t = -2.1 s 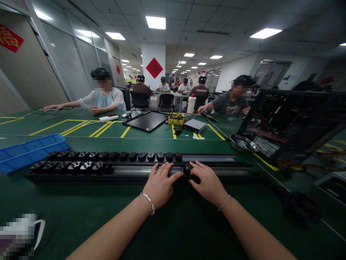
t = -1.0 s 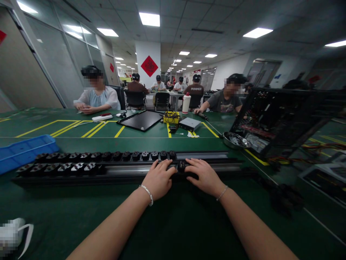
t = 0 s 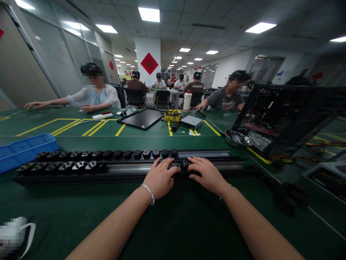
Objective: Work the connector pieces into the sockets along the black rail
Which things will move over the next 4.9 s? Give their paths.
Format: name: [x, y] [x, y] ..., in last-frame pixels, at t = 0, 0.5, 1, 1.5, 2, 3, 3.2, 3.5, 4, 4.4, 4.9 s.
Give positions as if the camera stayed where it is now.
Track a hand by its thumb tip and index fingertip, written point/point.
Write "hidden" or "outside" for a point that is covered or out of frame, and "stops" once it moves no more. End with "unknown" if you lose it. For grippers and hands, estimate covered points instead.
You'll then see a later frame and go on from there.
left hand: [171, 178]/[179, 170] [172, 179]/[180, 170] [171, 179]/[181, 169] [171, 179]/[181, 169] [171, 178]/[182, 169] [179, 182]/[183, 171] stops

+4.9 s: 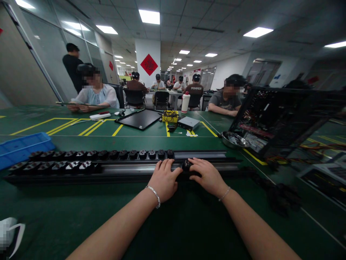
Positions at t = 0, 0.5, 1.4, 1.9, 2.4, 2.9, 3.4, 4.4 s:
right hand: [192, 177]/[190, 173] [192, 177]/[190, 173] [192, 177]/[191, 173] [192, 176]/[191, 172] [193, 176]/[192, 173] [193, 175]/[193, 173] [194, 175]/[194, 173] [196, 170]/[193, 172]

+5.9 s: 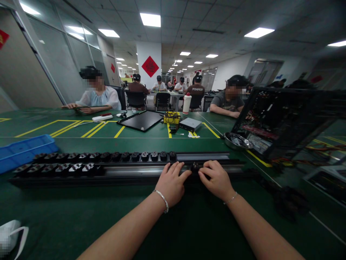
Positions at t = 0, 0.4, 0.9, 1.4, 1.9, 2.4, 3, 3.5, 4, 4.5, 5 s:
right hand: [201, 172]/[199, 174] [202, 171]/[200, 173] [204, 175]/[199, 173] [205, 180]/[198, 173] stops

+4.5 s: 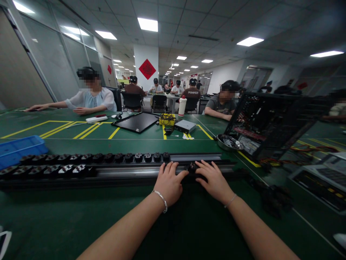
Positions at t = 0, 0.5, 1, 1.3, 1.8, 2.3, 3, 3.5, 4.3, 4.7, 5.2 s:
left hand: [180, 185]/[188, 172] [180, 185]/[188, 172] [180, 185]/[188, 172] [180, 184]/[189, 172] [180, 184]/[190, 172] [180, 184]/[190, 172] [180, 183]/[190, 172] [182, 182]/[191, 172] [188, 185]/[192, 174] stops

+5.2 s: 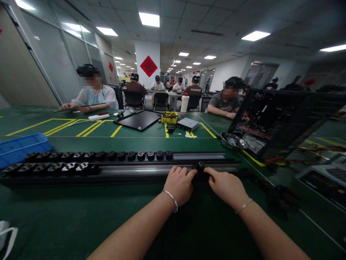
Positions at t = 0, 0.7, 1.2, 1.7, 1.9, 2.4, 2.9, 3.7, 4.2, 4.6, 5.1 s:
right hand: [211, 177]/[204, 171] [215, 182]/[205, 171] [219, 184]/[206, 170] [225, 185]/[210, 170] [225, 184]/[210, 170] [226, 184]/[211, 170] [226, 184]/[211, 170] [226, 183]/[211, 170] stops

